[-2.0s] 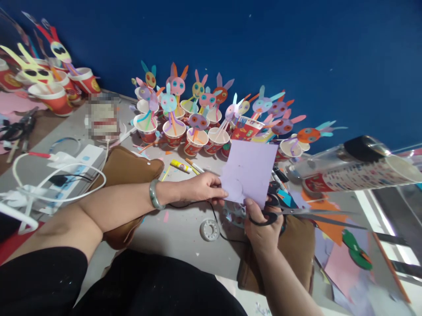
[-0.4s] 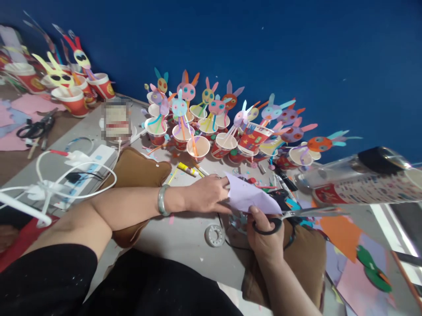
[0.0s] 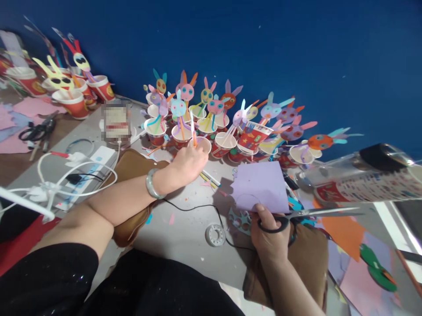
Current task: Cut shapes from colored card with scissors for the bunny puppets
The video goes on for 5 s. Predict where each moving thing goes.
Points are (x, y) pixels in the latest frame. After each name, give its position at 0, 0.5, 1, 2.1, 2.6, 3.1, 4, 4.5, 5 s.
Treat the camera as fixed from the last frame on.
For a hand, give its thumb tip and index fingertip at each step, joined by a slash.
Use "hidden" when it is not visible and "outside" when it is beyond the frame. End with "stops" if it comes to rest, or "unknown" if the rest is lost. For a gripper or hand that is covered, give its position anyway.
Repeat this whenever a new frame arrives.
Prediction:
black-handled scissors: (291, 217) (292, 217) (293, 216) (293, 215) (294, 215) (292, 214) (294, 215) (302, 223) (294, 222)
purple-faced, orange-eyed bunny cup puppet: (197, 140) (201, 141) (205, 137) (203, 140) (208, 136) (206, 137) (209, 139) stops
left hand: (194, 155)/(198, 158) (202, 151)/(206, 153) (213, 149)/(221, 143) (206, 149)/(209, 150) (206, 150)/(212, 149) (208, 149)/(213, 150) (210, 150)/(213, 152) (249, 204)/(234, 205) (242, 192)/(234, 193)
right hand: (251, 203)/(252, 214) (255, 201)/(253, 213) (258, 201)/(255, 208) (257, 201)/(256, 213) (256, 201)/(257, 209) (256, 202)/(256, 209) (258, 201)/(257, 206) (263, 207)/(257, 214) (258, 206)/(255, 217)

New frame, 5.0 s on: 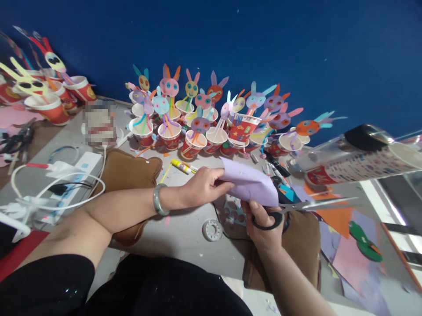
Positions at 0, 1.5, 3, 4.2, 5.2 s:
lilac card sheet: (249, 183) (239, 152) (233, 153) (234, 151) (239, 150)
black-handled scissors: (286, 210) (236, 208) (238, 205) (242, 201) (244, 203)
left hand: (234, 185)/(226, 187) (242, 185)/(228, 189) (245, 184)/(227, 191) (246, 184)/(225, 189) (241, 182)/(225, 185)
right hand: (250, 197)/(249, 209) (225, 222)/(221, 211) (230, 217)/(222, 212) (233, 216)/(230, 216) (234, 215)/(233, 217)

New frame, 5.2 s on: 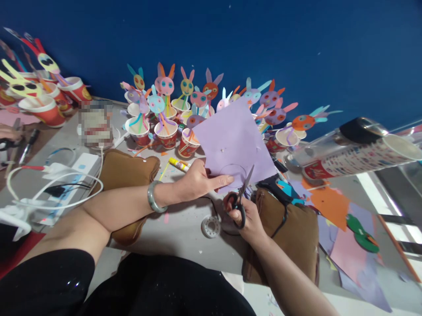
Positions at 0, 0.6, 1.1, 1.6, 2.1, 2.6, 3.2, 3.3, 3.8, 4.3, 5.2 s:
lilac card sheet: (234, 146) (241, 142) (242, 143) (246, 144) (248, 148) (251, 148) (255, 151) (256, 151) (260, 151) (261, 152) (265, 156)
left hand: (237, 178)/(222, 182) (237, 173)/(226, 176) (235, 177)/(226, 178) (239, 173)/(226, 174) (236, 176)/(217, 178) (237, 174)/(218, 175) (238, 177)/(209, 172) (237, 176)/(210, 172) (235, 172)/(217, 170) stops

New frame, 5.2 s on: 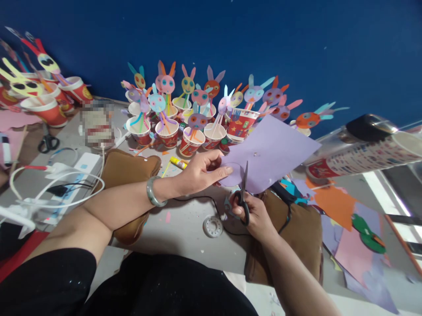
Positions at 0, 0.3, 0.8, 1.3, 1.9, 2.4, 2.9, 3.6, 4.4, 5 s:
lilac card sheet: (268, 155) (268, 158) (268, 161) (268, 166) (267, 169) (264, 168) (262, 169) (267, 173) (266, 179) (261, 179)
left hand: (238, 171)/(221, 169) (237, 173)/(221, 171) (237, 171)/(217, 169) (237, 172)/(218, 172) (237, 172)/(217, 171) (237, 173)/(219, 173) (238, 173)/(220, 172) (238, 177)/(226, 179) (238, 177)/(226, 179) (239, 179)/(223, 180)

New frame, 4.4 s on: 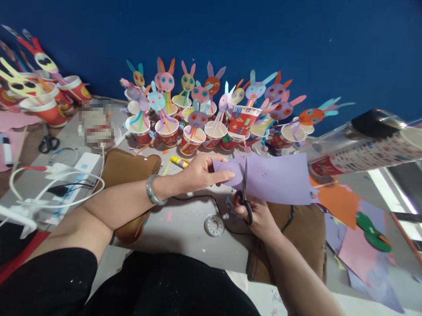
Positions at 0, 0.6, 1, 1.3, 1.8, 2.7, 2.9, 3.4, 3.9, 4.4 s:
lilac card sheet: (268, 178) (263, 178) (264, 179) (265, 181) (265, 186) (263, 189) (263, 189) (263, 188) (257, 179) (247, 169)
left hand: (239, 176)/(228, 178) (240, 177)/(224, 179) (239, 177)/(224, 179) (240, 177)/(225, 177) (241, 177)/(227, 176) (240, 179)/(225, 178) (241, 178)/(225, 178) (241, 177)/(226, 176) (238, 169)/(227, 166) (230, 164)/(224, 164)
right hand: (230, 203)/(240, 212) (234, 208)/(239, 211) (235, 208)/(240, 211) (235, 207)/(240, 211) (232, 205)/(236, 208) (236, 209)/(236, 210) (236, 209)/(237, 210) (234, 206)/(237, 209) (244, 205)/(234, 216) (236, 206)/(233, 215)

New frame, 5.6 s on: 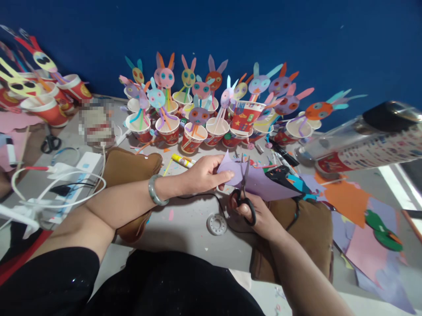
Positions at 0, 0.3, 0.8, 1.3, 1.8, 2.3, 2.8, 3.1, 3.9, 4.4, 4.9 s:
lilac card sheet: (257, 182) (257, 182) (257, 181) (257, 181) (258, 182) (258, 181) (255, 181) (254, 181) (251, 180) (251, 180) (248, 178)

